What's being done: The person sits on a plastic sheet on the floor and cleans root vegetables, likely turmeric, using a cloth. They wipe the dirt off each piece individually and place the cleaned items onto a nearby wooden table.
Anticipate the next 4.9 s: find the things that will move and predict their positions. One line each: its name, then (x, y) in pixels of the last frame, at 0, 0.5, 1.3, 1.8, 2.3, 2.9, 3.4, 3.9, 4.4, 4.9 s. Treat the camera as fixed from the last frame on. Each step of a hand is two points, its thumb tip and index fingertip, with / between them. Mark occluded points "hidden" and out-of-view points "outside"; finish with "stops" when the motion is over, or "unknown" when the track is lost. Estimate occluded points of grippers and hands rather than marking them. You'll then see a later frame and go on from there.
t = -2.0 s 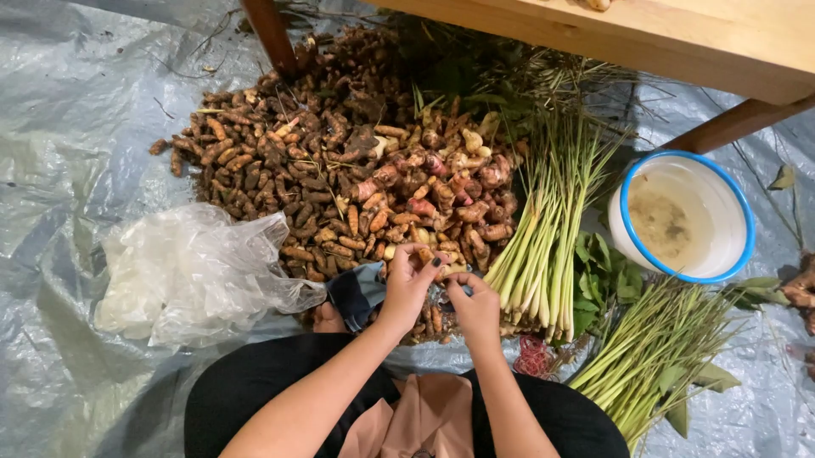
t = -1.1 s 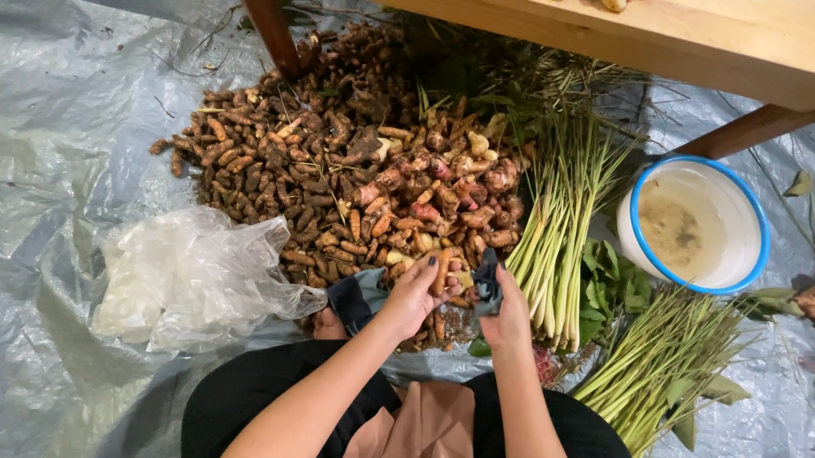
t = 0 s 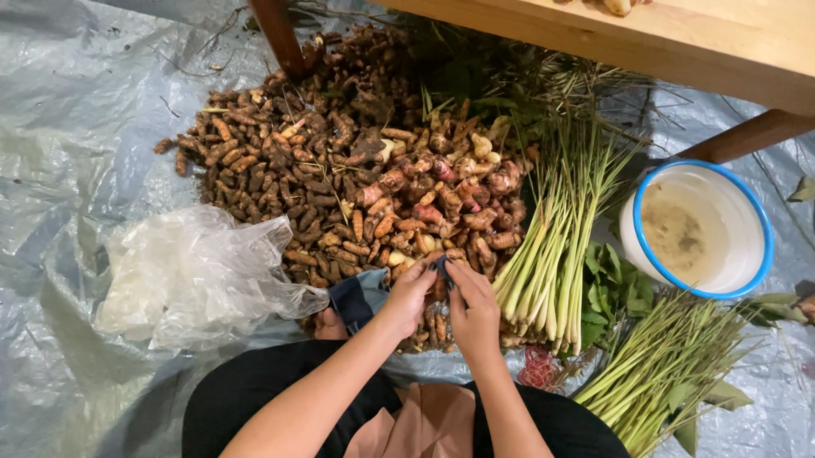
small blue-gray cloth: (441, 274) (460, 282) (419, 280) (467, 280) hidden hidden hidden (472, 311) (454, 285) (450, 274)
long turmeric root: (428, 259) (415, 255) (414, 257) (432, 265) (433, 274) (437, 282) (440, 283) (443, 283) hidden hidden
left hand: (438, 265)/(444, 257) (403, 247)/(416, 241) (406, 246)/(416, 240) (428, 255)/(439, 249) (427, 259)/(441, 257) (432, 252)/(456, 257) (432, 261)/(462, 257) (425, 252)/(466, 256) (446, 285)/(459, 278) (448, 279)/(455, 266)
right hand: (455, 285)/(448, 262) (468, 282)/(460, 267) (434, 297)/(415, 287) (476, 282)/(470, 263) (490, 283)/(471, 274) (447, 286)/(448, 275) (444, 286)/(444, 278) (468, 278)/(460, 274) (458, 289)/(451, 270) (454, 286)/(447, 276)

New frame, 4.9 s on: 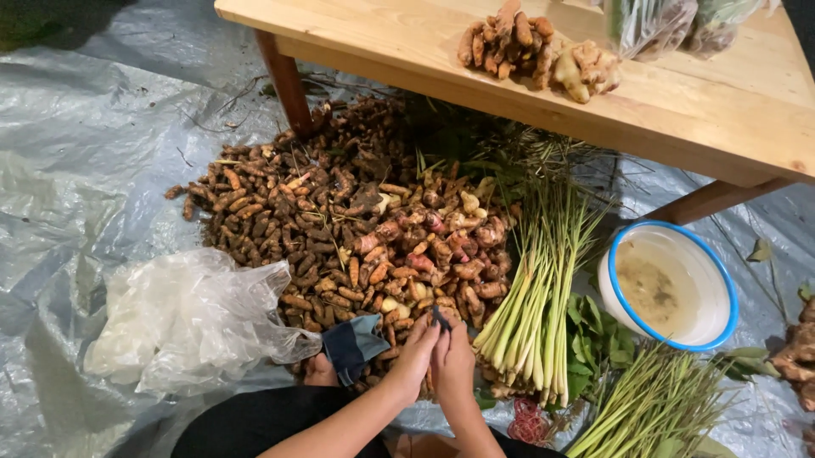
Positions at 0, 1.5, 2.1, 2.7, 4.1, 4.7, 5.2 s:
small blue-gray cloth: (439, 318) (432, 325) (427, 352) (437, 327) (515, 194) (513, 360) (513, 358)
left hand: (437, 322)/(444, 311) (406, 308)/(446, 316) (414, 308)/(434, 317) (406, 284)/(420, 277) (441, 307)/(448, 312) (436, 314)/(437, 311) (430, 312)/(435, 306)
right hand: (443, 329)/(437, 320) (435, 338)/(430, 327) (423, 359)/(431, 336) (429, 327)/(427, 311) (532, 130)/(549, 123) (501, 355)/(503, 369) (449, 316)/(470, 310)

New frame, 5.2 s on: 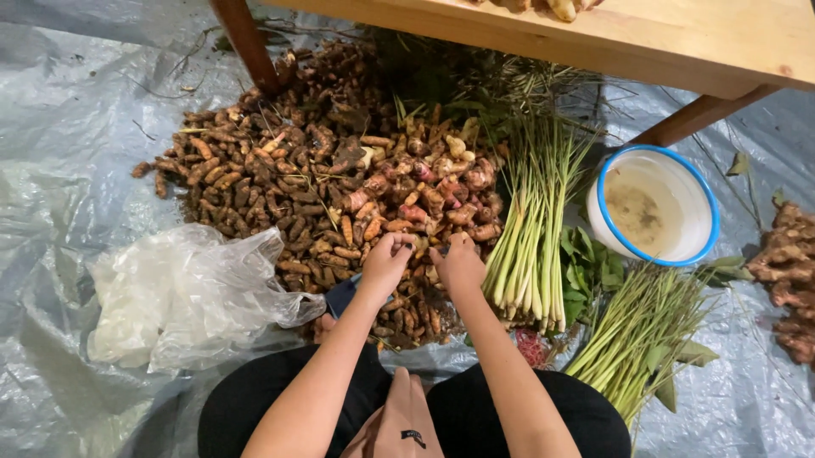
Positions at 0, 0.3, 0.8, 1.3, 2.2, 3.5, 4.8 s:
small blue-gray cloth: (494, 282) (493, 280) (492, 275) (476, 295) (467, 289) (466, 309) (438, 295)
short turmeric root: hidden hidden (458, 260) (445, 263) (446, 268) (446, 273) hidden
left hand: (410, 248)/(415, 242) (411, 250)/(416, 245) (444, 262)/(445, 251) (437, 262)/(442, 249) (436, 274)/(441, 262) (437, 277)/(438, 256) (434, 290)/(441, 272)
right hand: (431, 251)/(451, 244) (437, 253)/(454, 254) (467, 271)/(473, 252) (483, 282)/(483, 271) (458, 283)/(454, 277) (453, 279)/(458, 273) (454, 282)/(442, 279)

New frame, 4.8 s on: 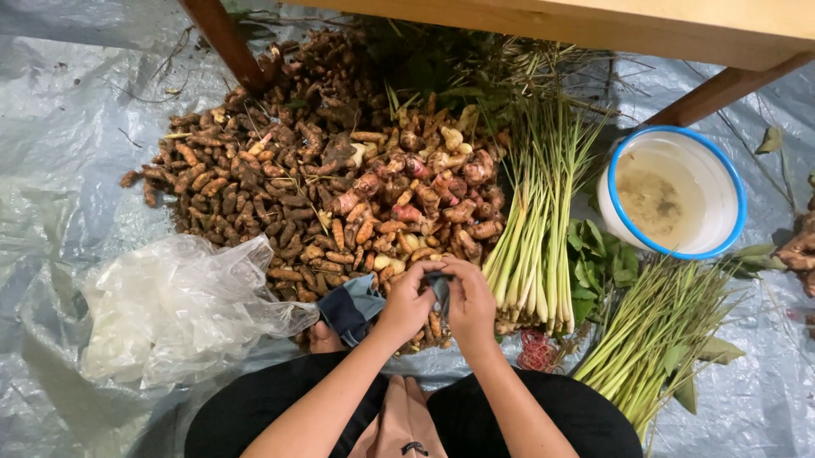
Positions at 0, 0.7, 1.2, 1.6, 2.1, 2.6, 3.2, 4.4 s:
small blue-gray cloth: (439, 290) (479, 282) (477, 281) (472, 280) (465, 280) (456, 290) (472, 292) (459, 281)
left hand: (436, 284)/(443, 266) (443, 276)/(448, 256) (445, 281)/(444, 263) (445, 283)/(449, 265) (440, 282)/(444, 263) (435, 280)/(441, 263) (444, 288)/(458, 277) (433, 282)/(437, 266)
right hand: (456, 276)/(443, 273) (462, 271)/(463, 258) (460, 277)/(459, 266) (466, 273)/(464, 276) (458, 284)/(460, 271) (456, 283)/(453, 276) (472, 273)/(468, 270) (454, 283)/(452, 280)

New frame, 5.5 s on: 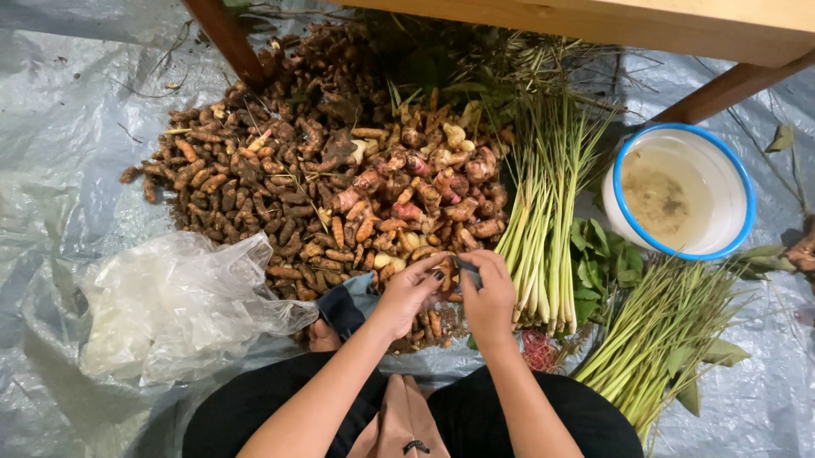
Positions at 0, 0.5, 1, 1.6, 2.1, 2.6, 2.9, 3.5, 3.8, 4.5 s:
small blue-gray cloth: (469, 270) (457, 282) (461, 277) (438, 290) (454, 276) (424, 299) (466, 294) (457, 308) (456, 308) (457, 276)
short turmeric root: (444, 271) (425, 256) (442, 273) (428, 254) (443, 271) (427, 254) (435, 259) (442, 264) (445, 265) (437, 266)
left hand: (442, 276)/(443, 255) (420, 259)/(420, 238) (439, 269)/(439, 269) (418, 254)/(425, 258) (437, 275)/(441, 271) (415, 261)/(421, 260) (427, 262)/(428, 261) (432, 275)/(435, 269) (434, 278)/(437, 268) (439, 273)/(439, 262)
right hand: (470, 267)/(461, 257) (464, 275)/(453, 260) (456, 277)/(449, 263) (441, 287)/(430, 276) (452, 277)/(452, 251) (429, 294)/(417, 281) (455, 274)/(453, 274) (442, 278)/(445, 267) (444, 274)/(446, 267) (452, 273)/(445, 254)

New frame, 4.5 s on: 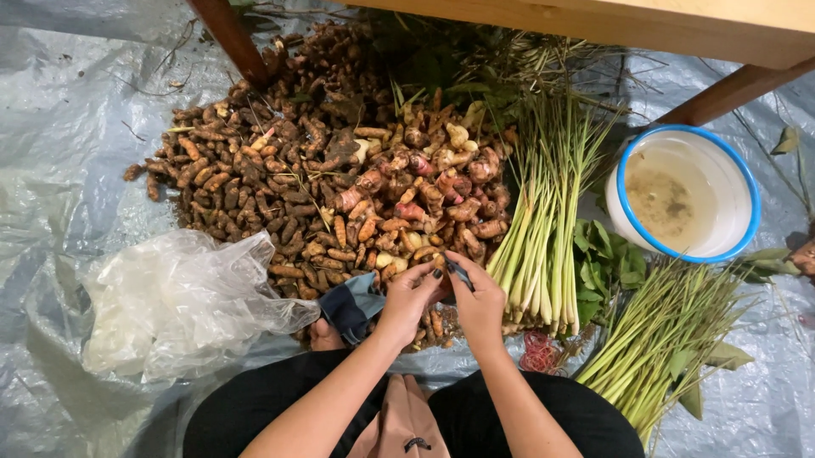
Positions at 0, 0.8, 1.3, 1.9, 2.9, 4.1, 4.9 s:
small blue-gray cloth: (460, 275) (478, 267) (427, 272) (430, 270) (440, 278) (456, 265) (443, 259)
short turmeric root: (439, 265) (440, 265) (428, 251) hidden (432, 264) stops
left hand: (441, 272)/(441, 261) (438, 268)/(441, 259) (424, 261)/(428, 249) (425, 265)/(427, 261) (421, 261)/(416, 259) (423, 267)/(427, 251) (424, 268)/(429, 252)
right hand: (455, 272)/(447, 253) (481, 269)/(476, 252) (438, 284)/(417, 273) (430, 282)/(426, 257) (438, 275)/(441, 256) (469, 264)/(450, 258) (461, 267)/(440, 264)

